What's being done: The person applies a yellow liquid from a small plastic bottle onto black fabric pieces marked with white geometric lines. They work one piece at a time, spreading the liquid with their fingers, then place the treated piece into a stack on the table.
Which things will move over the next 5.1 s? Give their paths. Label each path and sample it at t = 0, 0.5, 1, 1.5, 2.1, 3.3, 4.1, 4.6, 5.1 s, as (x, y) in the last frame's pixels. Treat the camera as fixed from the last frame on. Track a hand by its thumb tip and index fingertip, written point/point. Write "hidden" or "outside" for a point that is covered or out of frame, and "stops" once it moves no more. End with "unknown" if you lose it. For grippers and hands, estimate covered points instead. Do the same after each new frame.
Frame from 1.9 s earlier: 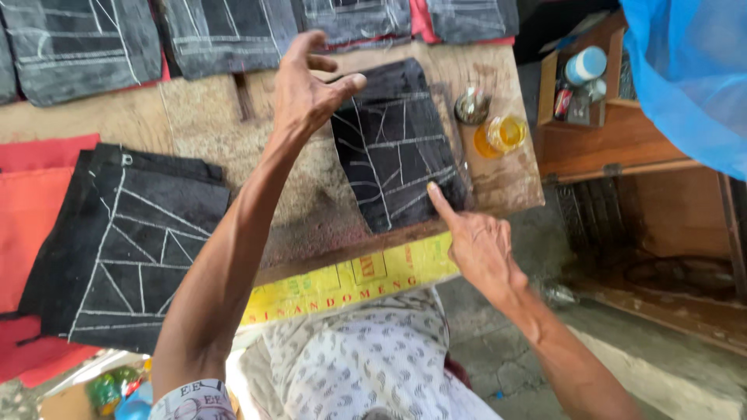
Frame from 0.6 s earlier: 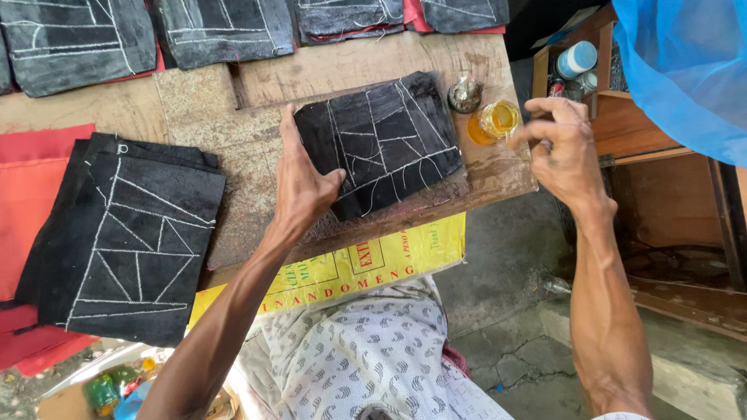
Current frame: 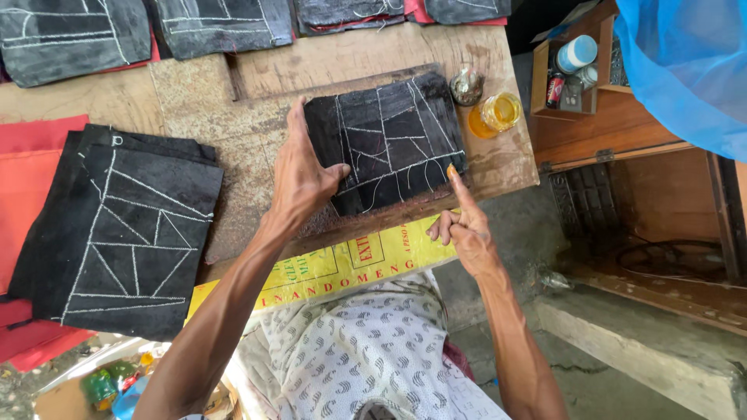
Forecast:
black fabric piece with white geometric lines: (384, 142) (383, 139) (382, 141) (384, 140) (382, 140) (350, 167) stops
left hand: (347, 167)/(294, 95) (347, 164)/(293, 90) (343, 166)/(293, 95) (342, 164)/(292, 95) (341, 164)/(289, 93) (357, 92)/(378, 87) (347, 86)/(360, 89) stops
right hand: (450, 230)/(453, 169) (371, 252)/(355, 209) (390, 258)/(371, 206) (382, 242)/(363, 194) (383, 248)/(352, 192) (466, 153)/(442, 133) (417, 182)/(373, 131) (415, 185)/(378, 144) (406, 226)/(372, 188)

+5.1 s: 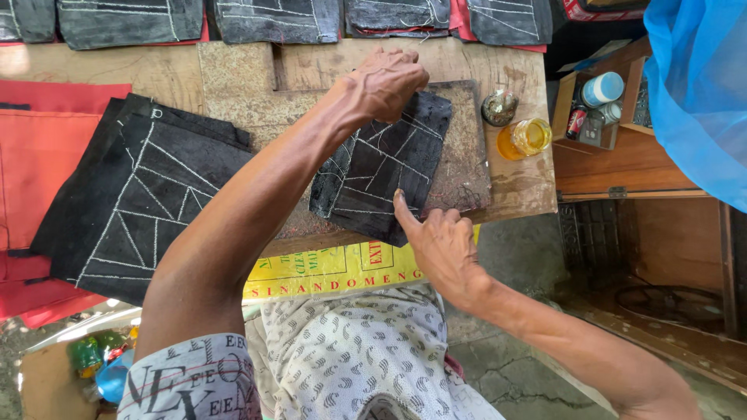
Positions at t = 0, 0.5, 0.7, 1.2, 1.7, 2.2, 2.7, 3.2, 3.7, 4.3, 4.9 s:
black fabric piece with white geometric lines: (383, 166) (379, 168) (380, 168) (378, 167) (380, 170) (380, 175) outside outside outside outside outside
black fabric piece with white geometric lines: (140, 201) (140, 201) (140, 201) (140, 201) (140, 201) (140, 201) (140, 201) (140, 201) (140, 201) (140, 201) (202, 247)
left hand: (387, 88)/(396, 94) (388, 88)/(396, 93) (388, 91)/(397, 93) (385, 95)/(397, 93) (391, 93)/(399, 88) (381, 110)/(398, 98) outside outside outside (241, 69)/(249, 75) (169, 248)/(111, 223)
right hand: (428, 233)/(400, 192) (432, 239)/(402, 196) (434, 240)/(401, 198) (444, 233)/(410, 183) (462, 222)/(434, 199) (480, 221)/(473, 181) (475, 215)/(473, 174) (467, 215)/(460, 180) (465, 213)/(456, 178) (471, 209)/(462, 176) (485, 219)/(474, 185)

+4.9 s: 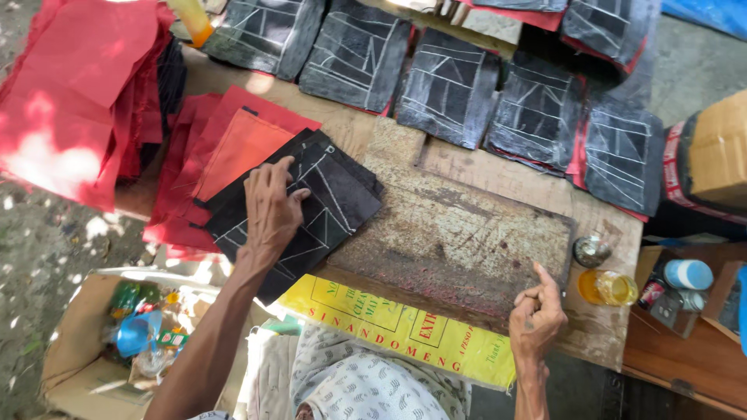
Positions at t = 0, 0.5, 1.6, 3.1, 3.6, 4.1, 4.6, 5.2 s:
black fabric piece with white geometric lines: (298, 219) (317, 236) (514, 245) (511, 236) (505, 235) (512, 235) stops
left hand: (302, 196)/(286, 160) (341, 196)/(352, 180) (502, 249)/(527, 220) (492, 246)/(525, 211) (487, 240)/(517, 206) (488, 241)/(515, 209) (484, 238)/(512, 206) (482, 240)/(510, 208)
right hand: (536, 299)/(537, 265) (524, 293)/(551, 258) (625, 318)/(619, 285) (496, 347)/(524, 300) (525, 341)/(550, 297) (523, 338)/(549, 292) (456, 328)/(471, 269) (469, 344)/(469, 288)

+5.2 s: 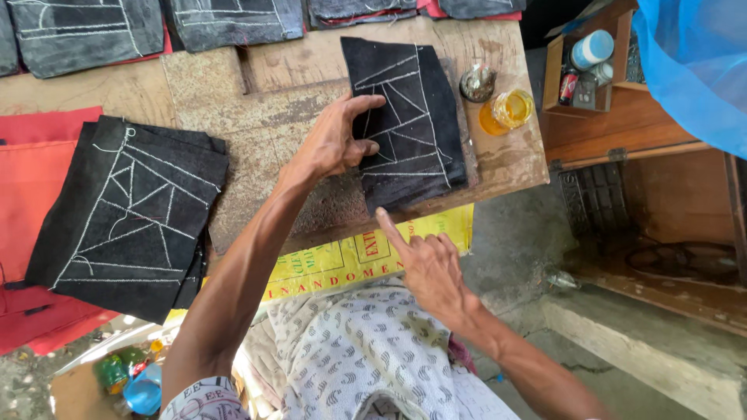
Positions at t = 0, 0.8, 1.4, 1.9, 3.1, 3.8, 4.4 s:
black fabric piece with white geometric lines: (404, 124) (401, 127) (371, 116) (374, 123) (394, 148) (397, 154) (397, 148)
left hand: (372, 156)/(380, 102) (373, 109)/(377, 76) (316, 121)/(278, 90) (322, 119)/(304, 89) (338, 168)/(337, 123) stops
right hand: (416, 264)/(385, 216) (455, 227)/(446, 229) (417, 246)/(395, 211) (526, 152)/(512, 120) (452, 231)/(459, 167) (420, 231)/(410, 184) (376, 259)/(340, 218)

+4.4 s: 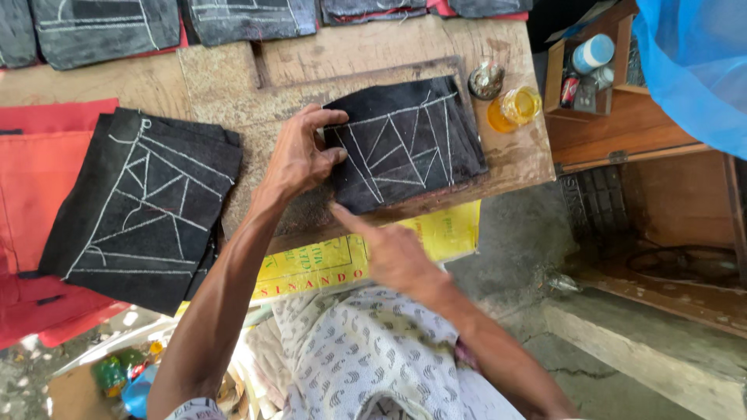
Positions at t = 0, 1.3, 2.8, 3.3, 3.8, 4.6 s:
left hand: (343, 155)/(347, 116) (341, 160)/(344, 116) (342, 164)/(345, 118) (387, 133)/(390, 78) (377, 131)/(379, 110) (375, 130)/(378, 112)
right hand: (379, 253)/(345, 212) (375, 246)/(348, 193) (389, 251)/(346, 218) (556, 133)/(528, 119) (445, 235)/(451, 180) (462, 239)/(438, 190)

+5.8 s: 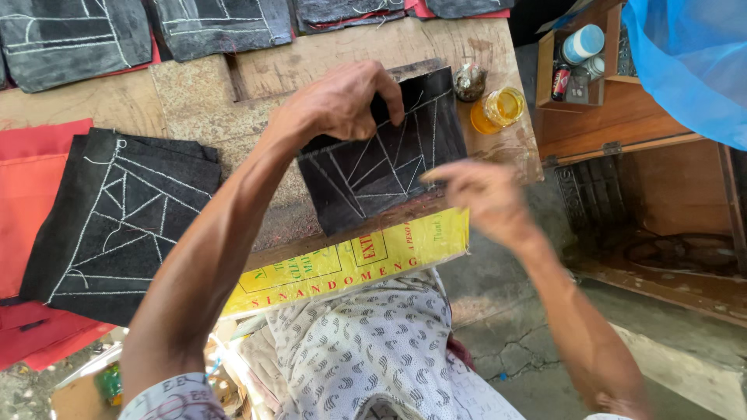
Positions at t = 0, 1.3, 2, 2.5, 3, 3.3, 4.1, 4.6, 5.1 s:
black fabric piece with white geometric lines: (385, 152) (401, 118) (403, 121) (404, 119) (401, 121) (405, 120) (321, 117) (364, 138) (386, 146)
left hand: (357, 123)/(392, 124) (371, 154)/(377, 111) (364, 154)/(370, 115) (365, 154)/(369, 118) (367, 149)/(372, 110) (364, 146)/(368, 116) (270, 110)/(226, 25) (323, 157)/(276, 80) (341, 172)/(333, 125)
right hand: (458, 197)/(436, 191) (453, 237)/(457, 181) (421, 237)/(419, 182) (402, 252)/(378, 197) (447, 236)/(431, 185) (413, 247)/(388, 194) (409, 231)/(408, 193) (526, 140)/(507, 109) (545, 122)/(520, 103)

